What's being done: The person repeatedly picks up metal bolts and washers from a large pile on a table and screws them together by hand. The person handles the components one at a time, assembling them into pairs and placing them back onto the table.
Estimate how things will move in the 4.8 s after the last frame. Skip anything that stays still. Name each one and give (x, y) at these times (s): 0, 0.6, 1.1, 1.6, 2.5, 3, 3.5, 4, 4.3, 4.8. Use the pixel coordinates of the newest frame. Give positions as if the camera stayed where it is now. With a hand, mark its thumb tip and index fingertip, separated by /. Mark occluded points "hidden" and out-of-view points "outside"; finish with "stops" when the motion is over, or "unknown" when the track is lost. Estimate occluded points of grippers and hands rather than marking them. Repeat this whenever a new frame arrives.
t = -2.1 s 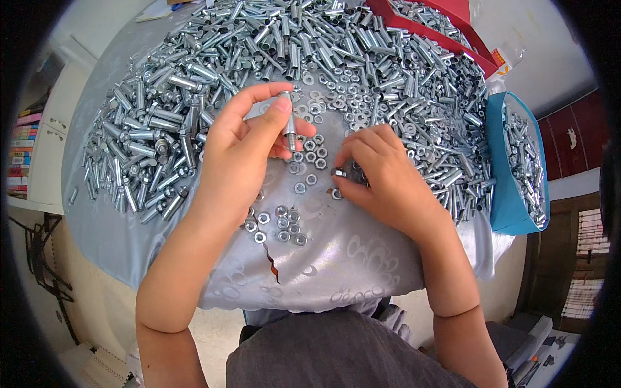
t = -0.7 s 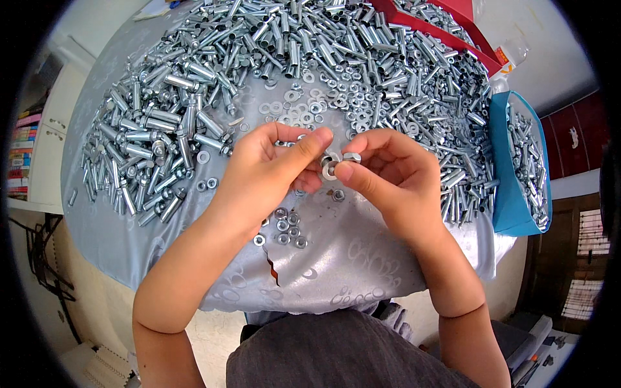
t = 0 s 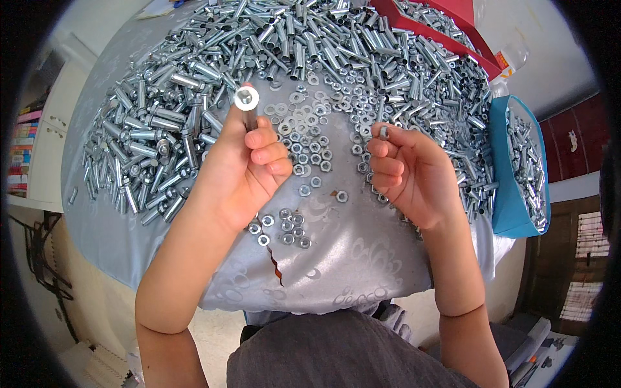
sleeved steel bolt: (249, 113) (256, 112) (284, 125) (299, 137) (324, 160) (324, 161) (324, 159) (322, 156) (328, 176) (331, 187)
flat steel washer: (246, 98) (262, 103) (296, 119) (317, 131) (341, 160) (341, 160) (341, 158) (339, 156) (345, 177) (348, 192)
steel hex nut: (383, 132) hidden hidden hidden (419, 168) (415, 157) (398, 163) (374, 163) (368, 183) (359, 196)
small spring washer: hidden hidden hidden (353, 127) (349, 161) (346, 162) (348, 157) (346, 156) (351, 178) (351, 194)
left hand: (238, 95)/(257, 123) (243, 78)/(249, 135) (270, 88)/(271, 150) (289, 94)/(284, 158) (314, 113)/(321, 164) (316, 116)/(313, 171) (316, 114)/(303, 172) (314, 112)/(305, 170) (323, 125)/(325, 181) (323, 132)/(324, 196)
right hand: (401, 125)/(386, 133) (383, 137)/(376, 134) (369, 147)/(367, 138) (363, 139)/(365, 133) (355, 163)/(354, 151) (359, 167)/(363, 149) (397, 171)/(377, 150) (372, 176)/(371, 159) (359, 197)/(380, 167) (353, 209)/(360, 181)

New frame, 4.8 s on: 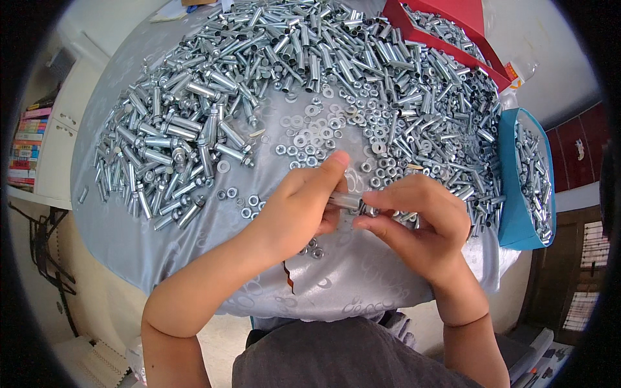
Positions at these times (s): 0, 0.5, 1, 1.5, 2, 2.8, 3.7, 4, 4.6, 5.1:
flat steel washer: (361, 206) (361, 194) (360, 200) (360, 206) (355, 211) (351, 211) (352, 211) (349, 210) hidden hidden
steel hex nut: (372, 210) (372, 196) (370, 202) (367, 208) (365, 214) (363, 213) (360, 211) (357, 212) (362, 209) hidden
small spring washer: (364, 208) (365, 195) hidden hidden hidden (355, 212) (355, 211) (352, 211) hidden hidden
left hand: (338, 147)/(338, 209) (330, 135)/(349, 189) (371, 180)/(362, 215) (352, 178)/(336, 218) (345, 181)/(325, 217) (346, 182)/(325, 218) (346, 182)/(325, 219) (343, 181)/(321, 220) (348, 178)/(325, 215) (157, 81)/(189, 73)
right hand: (365, 222)/(373, 197) (369, 213)/(375, 185) (381, 196)/(390, 195) (367, 234)/(378, 198) (360, 224)/(374, 203) (361, 229)/(374, 202) (363, 233)/(369, 202) (365, 234)/(374, 201) (359, 219)/(367, 222) (474, 130)/(455, 158)

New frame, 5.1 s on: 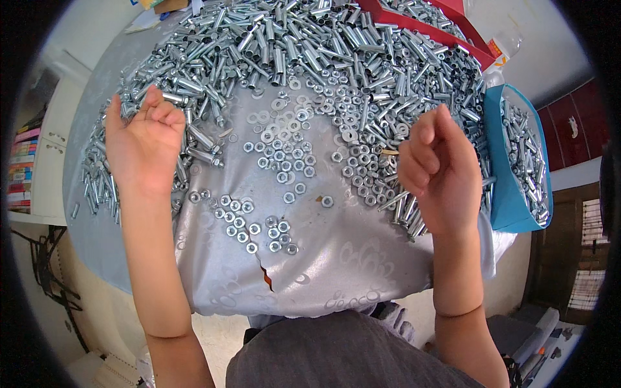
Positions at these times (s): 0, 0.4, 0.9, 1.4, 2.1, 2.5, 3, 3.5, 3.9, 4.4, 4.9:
steel sleeve tube: hidden hidden hidden hidden hidden hidden hidden (386, 86) (302, 161) (341, 196) (339, 191)
left hand: (126, 95)/(155, 84) (127, 97)/(152, 85) (100, 127)/(113, 95) (155, 88)/(194, 85) (197, 89)/(250, 104) (203, 96)/(248, 108) (214, 98)/(256, 109) (242, 97)/(289, 118) (324, 168)/(328, 139) (345, 210)/(345, 157) (342, 204)/(333, 151)
right hand: (449, 108)/(428, 139) (480, 101)/(472, 117) (479, 98)/(475, 107) (435, 104)/(435, 93) (425, 126)/(422, 102) (436, 118)/(431, 101) (406, 107)/(410, 77) (396, 106)/(398, 92) (340, 176)/(332, 147) (431, 159)/(390, 89) (442, 207)/(372, 98)

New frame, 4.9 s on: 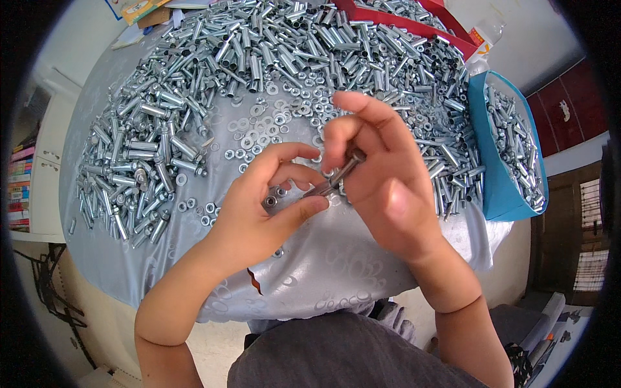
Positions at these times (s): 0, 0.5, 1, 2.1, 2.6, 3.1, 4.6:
steel sleeve tube: (318, 192) (305, 169) (245, 128) (257, 137) (279, 157) (283, 165) (238, 129)
steel bolt: (345, 169) (311, 160) (253, 136) (264, 142) (288, 168) (291, 177) (242, 120)
flat steel washer: hidden hidden (319, 141) (314, 161) (300, 180) (298, 189) (244, 119)
left hand: (322, 205)/(309, 152) (305, 184)/(291, 130) (221, 115)/(235, 109) (233, 127)/(252, 126) (254, 135)/(267, 137) (261, 144)/(271, 144) (215, 125)/(246, 127)
right hand: (407, 199)/(339, 95) (351, 226)/(333, 99) (339, 153)/(334, 144) (327, 173)/(326, 161) (309, 191)/(309, 173) (308, 192)/(311, 173) (361, 141)/(373, 122)

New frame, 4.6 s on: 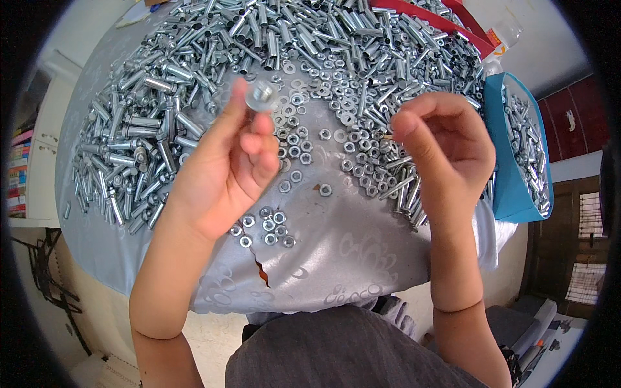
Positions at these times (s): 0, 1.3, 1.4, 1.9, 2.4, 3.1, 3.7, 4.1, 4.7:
steel sleeve tube: (256, 105) (240, 97) (249, 99) (261, 107) (307, 146) (312, 147) (297, 132) (300, 132) (306, 142)
steel bolt: (261, 95) (249, 79) (260, 85) (275, 96) (328, 147) (319, 148) (321, 133) (323, 134) (316, 144)
flat steel washer: (262, 95) (248, 81) (259, 84) (274, 95) (325, 146) (328, 148) (317, 134) (318, 134) (325, 144)
small spring washer: hidden hidden hidden (374, 123) (343, 148) (332, 150) (324, 134) (326, 134) (330, 146)
steel hex nut: (325, 190) (325, 190) (325, 190) (325, 190) (325, 190) (325, 190) (325, 189) (357, 141) (339, 150)
left hand: (229, 100)/(266, 103) (217, 89)/(236, 94) (225, 92)/(242, 97) (234, 97)/(260, 106) (286, 118)/(293, 139) (291, 120)/(294, 149) (275, 107)/(282, 138) (278, 108)/(285, 139) (287, 116)/(289, 147)
right hand: (394, 128)/(407, 108) (393, 140)/(395, 130) (391, 141)/(391, 137) (388, 131)/(384, 125) (357, 157)/(350, 136) (338, 165)/(345, 147) (338, 196)/(343, 179) (355, 164)/(369, 135) (348, 160)/(350, 138)

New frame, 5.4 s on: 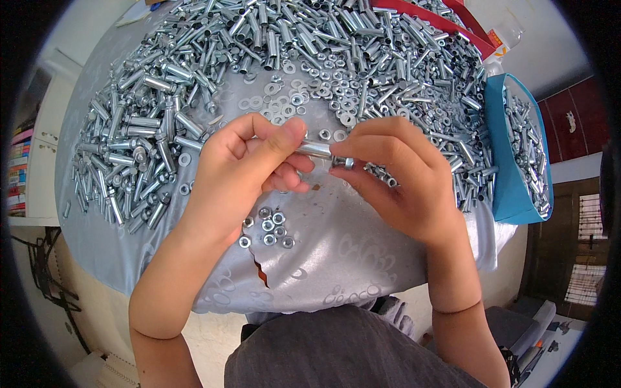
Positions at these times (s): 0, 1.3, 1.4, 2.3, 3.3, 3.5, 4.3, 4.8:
steel sleeve tube: (314, 149) (328, 163) (324, 159) (327, 162) (335, 155) (332, 154) (335, 161) (329, 158)
steel bolt: (319, 151) (332, 164) (326, 160) (329, 163) (336, 155) (326, 153) (333, 160) (329, 158)
flat steel washer: hidden (347, 170) (343, 162) (346, 168) (352, 158) (357, 158) hidden hidden
small spring washer: hidden (351, 172) (348, 162) (349, 170) (355, 159) hidden hidden hidden
steel hex nut: (348, 163) (358, 176) (355, 163) (354, 171) (359, 160) (365, 161) hidden hidden
left hand: (294, 124)/(287, 145) (304, 133)/(290, 154) (302, 132)/(288, 153) (301, 127)/(287, 149) (318, 156)/(303, 147) (316, 155)/(302, 138) (318, 160)/(313, 147) (310, 143)/(310, 148)
right hand: (342, 176)/(353, 145) (344, 188)/(350, 148) (344, 183)/(348, 148) (349, 168)/(339, 143) (342, 179)/(356, 162) (344, 173)/(356, 169) (341, 175)/(362, 197) (339, 172)/(353, 198)

